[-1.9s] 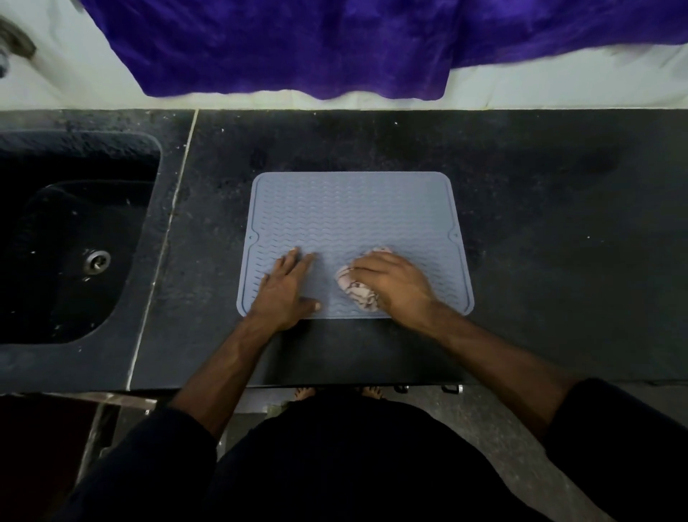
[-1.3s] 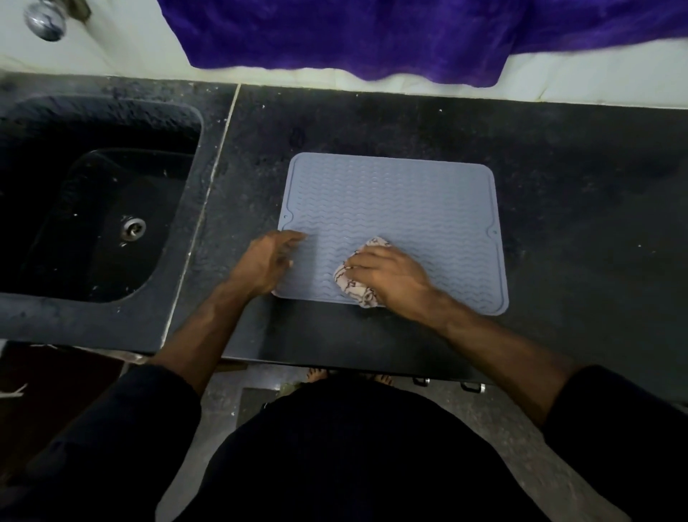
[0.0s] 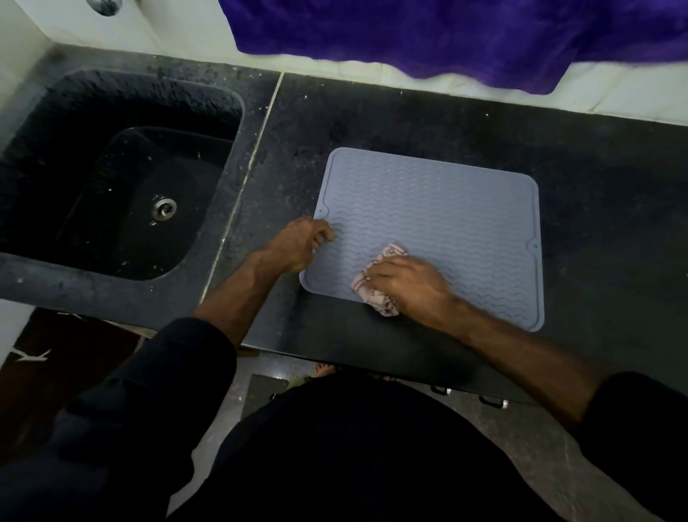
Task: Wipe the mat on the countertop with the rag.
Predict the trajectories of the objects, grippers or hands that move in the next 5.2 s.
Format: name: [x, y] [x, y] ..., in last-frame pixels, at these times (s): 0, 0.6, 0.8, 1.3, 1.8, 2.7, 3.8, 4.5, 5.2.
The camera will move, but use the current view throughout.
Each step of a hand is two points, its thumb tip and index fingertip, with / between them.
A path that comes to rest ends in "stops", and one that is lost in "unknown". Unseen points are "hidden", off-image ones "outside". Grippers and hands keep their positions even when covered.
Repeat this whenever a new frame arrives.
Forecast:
pink checkered rag: [381, 280] [353, 280] [413, 292] [476, 305] [548, 254] [526, 199] [522, 241] [530, 327] [352, 166]
left hand: [304, 247]/[326, 238] [310, 244]/[329, 236] [308, 248]/[329, 237] [328, 264]/[329, 239] [412, 233]/[413, 210] [486, 223]/[513, 162] [484, 224]/[509, 165] [470, 208]/[479, 159] [300, 165]/[317, 125]
right hand: [390, 301]/[371, 287] [357, 297]/[345, 287] [417, 306]/[403, 299] [479, 318]/[463, 307] [532, 250]/[537, 232] [522, 196]/[521, 197] [518, 253]/[517, 237] [526, 329]/[526, 315] [359, 172]/[354, 155]

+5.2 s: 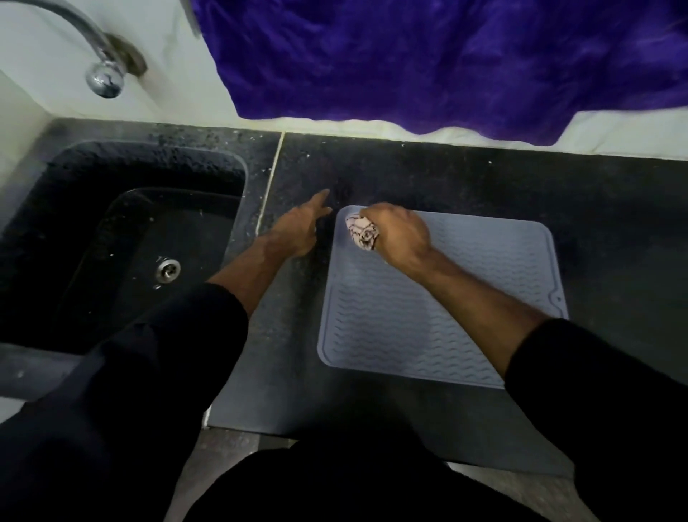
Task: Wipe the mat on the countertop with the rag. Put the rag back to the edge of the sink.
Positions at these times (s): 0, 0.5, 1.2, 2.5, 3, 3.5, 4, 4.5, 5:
pink checkered rag: [363, 230] [355, 229] [344, 267] [351, 268] [261, 228] [125, 184] [78, 150] [73, 142] [79, 135]
left hand: [309, 230]/[323, 188] [317, 224]/[337, 184] [335, 242]/[344, 189] [281, 261]/[259, 222] [151, 291]/[102, 258] [7, 236]/outside [12, 185]/outside [34, 167]/outside [41, 168]/[10, 140]
right hand: [371, 237]/[364, 219] [354, 231]/[346, 217] [339, 265]/[338, 246] [350, 284]/[338, 255] [259, 238]/[237, 219] [105, 182]/[81, 164] [56, 143]/[38, 127] [57, 140]/[51, 124] [55, 149]/[48, 130]

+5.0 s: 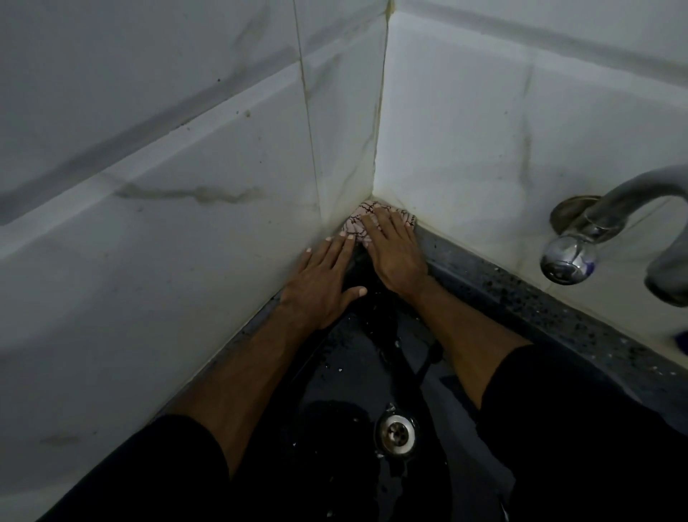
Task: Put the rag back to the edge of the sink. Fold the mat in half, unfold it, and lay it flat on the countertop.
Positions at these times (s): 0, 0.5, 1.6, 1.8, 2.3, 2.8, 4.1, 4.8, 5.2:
left hand: [364, 283]/[347, 234] [436, 386]/[413, 311] outside outside outside outside unknown
right hand: [368, 246]/[368, 220] [447, 348]/[456, 298] outside unknown

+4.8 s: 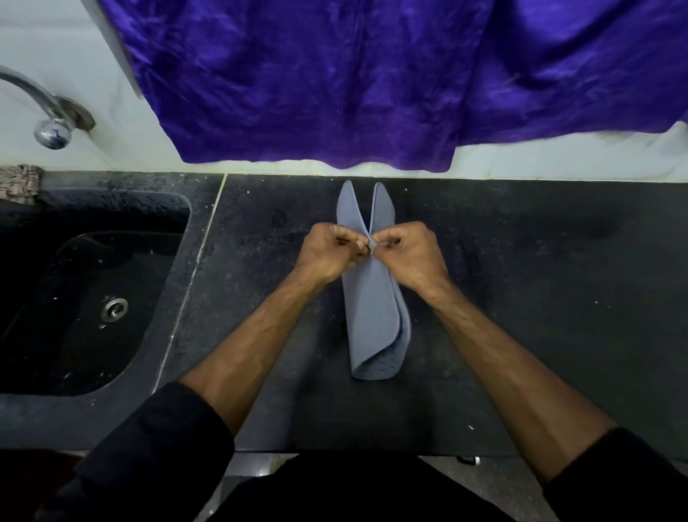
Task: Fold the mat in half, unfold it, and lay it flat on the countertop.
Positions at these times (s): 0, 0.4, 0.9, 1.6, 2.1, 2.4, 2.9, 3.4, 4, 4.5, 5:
grey silicone mat: [373, 291] [334, 249] [246, 254] [244, 269] [241, 265] [253, 278] [263, 284] [262, 287] [259, 289] stops
left hand: [362, 244]/[368, 244] [265, 196]/[281, 152] [188, 217]/[192, 209] [202, 242]/[206, 234] [163, 244]/[165, 230] [201, 294]/[201, 270] [212, 340]/[200, 314] [180, 331]/[182, 329] [172, 321]/[170, 325] [173, 325]/[172, 325] [255, 340]/[233, 282]
right hand: [373, 248]/[374, 252] [326, 204]/[316, 200] [239, 209]/[232, 203] [248, 231]/[240, 230] [246, 285]/[248, 259] [244, 338]/[255, 303] [332, 297]/[335, 298] [341, 300]/[340, 293] [339, 305]/[337, 297] [340, 308]/[338, 300] [293, 294]/[310, 268]

